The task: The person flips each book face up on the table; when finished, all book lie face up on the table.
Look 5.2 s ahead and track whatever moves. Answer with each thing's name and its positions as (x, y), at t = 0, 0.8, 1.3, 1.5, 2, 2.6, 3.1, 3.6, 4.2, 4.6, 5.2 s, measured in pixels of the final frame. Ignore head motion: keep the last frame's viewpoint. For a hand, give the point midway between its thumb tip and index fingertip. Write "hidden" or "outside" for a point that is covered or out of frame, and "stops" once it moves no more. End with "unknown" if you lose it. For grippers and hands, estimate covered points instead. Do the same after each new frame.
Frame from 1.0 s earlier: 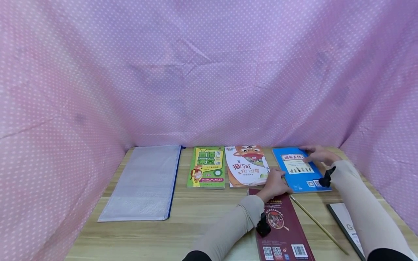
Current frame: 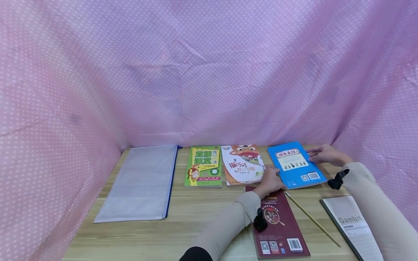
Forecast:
blue book: (296, 165) (295, 161) (291, 159) (288, 158) (280, 158) (270, 159) (267, 161) (269, 162) (274, 162) (277, 162) (282, 162)
left hand: (285, 180) (286, 178) (286, 173) (287, 168) (283, 156) (272, 154) (267, 160) (264, 163) (269, 166) (271, 166) (278, 170)
right hand: (308, 156) (308, 150) (302, 146) (298, 145) (286, 148) (272, 155) (267, 160) (269, 161) (274, 162) (278, 163) (285, 162)

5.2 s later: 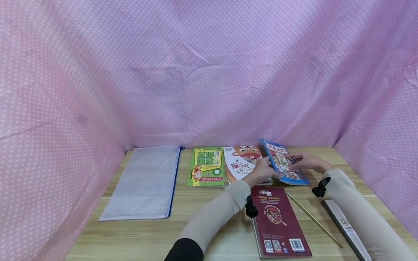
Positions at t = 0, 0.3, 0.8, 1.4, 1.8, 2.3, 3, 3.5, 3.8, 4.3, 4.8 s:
left hand: (280, 171) (281, 170) (279, 172) (277, 172) (278, 172) (278, 173) (278, 174) (277, 174) (278, 174) (274, 174) (259, 185)

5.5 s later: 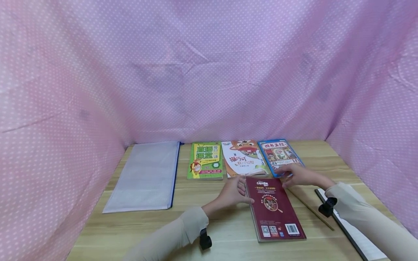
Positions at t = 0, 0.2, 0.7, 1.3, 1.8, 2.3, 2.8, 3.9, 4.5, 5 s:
dark red book: (274, 207) (274, 207) (273, 208) (273, 208) (273, 207) (274, 203) (273, 201) (262, 198) (258, 198) (254, 198)
left hand: (250, 194) (250, 198) (253, 203) (251, 203) (251, 203) (250, 202) (250, 201) (250, 199) (252, 182) (247, 176)
right hand: (278, 182) (278, 183) (279, 185) (279, 186) (280, 181) (280, 172) (275, 171) (260, 169) (255, 169) (250, 174)

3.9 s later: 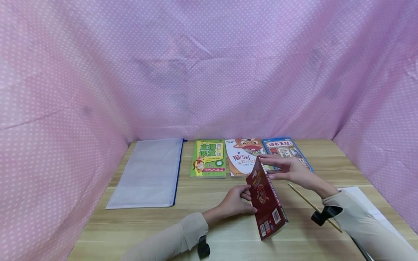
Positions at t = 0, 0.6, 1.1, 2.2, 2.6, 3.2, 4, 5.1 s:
dark red book: (266, 199) (262, 199) (258, 198) (245, 202) (244, 204) (247, 206) (259, 207) (264, 206)
left hand: (254, 199) (256, 182) (251, 176) (234, 179) (230, 183) (227, 190) (237, 194) (243, 198)
right hand: (265, 170) (259, 169) (254, 174) (245, 191) (248, 195) (254, 197) (266, 197) (273, 196)

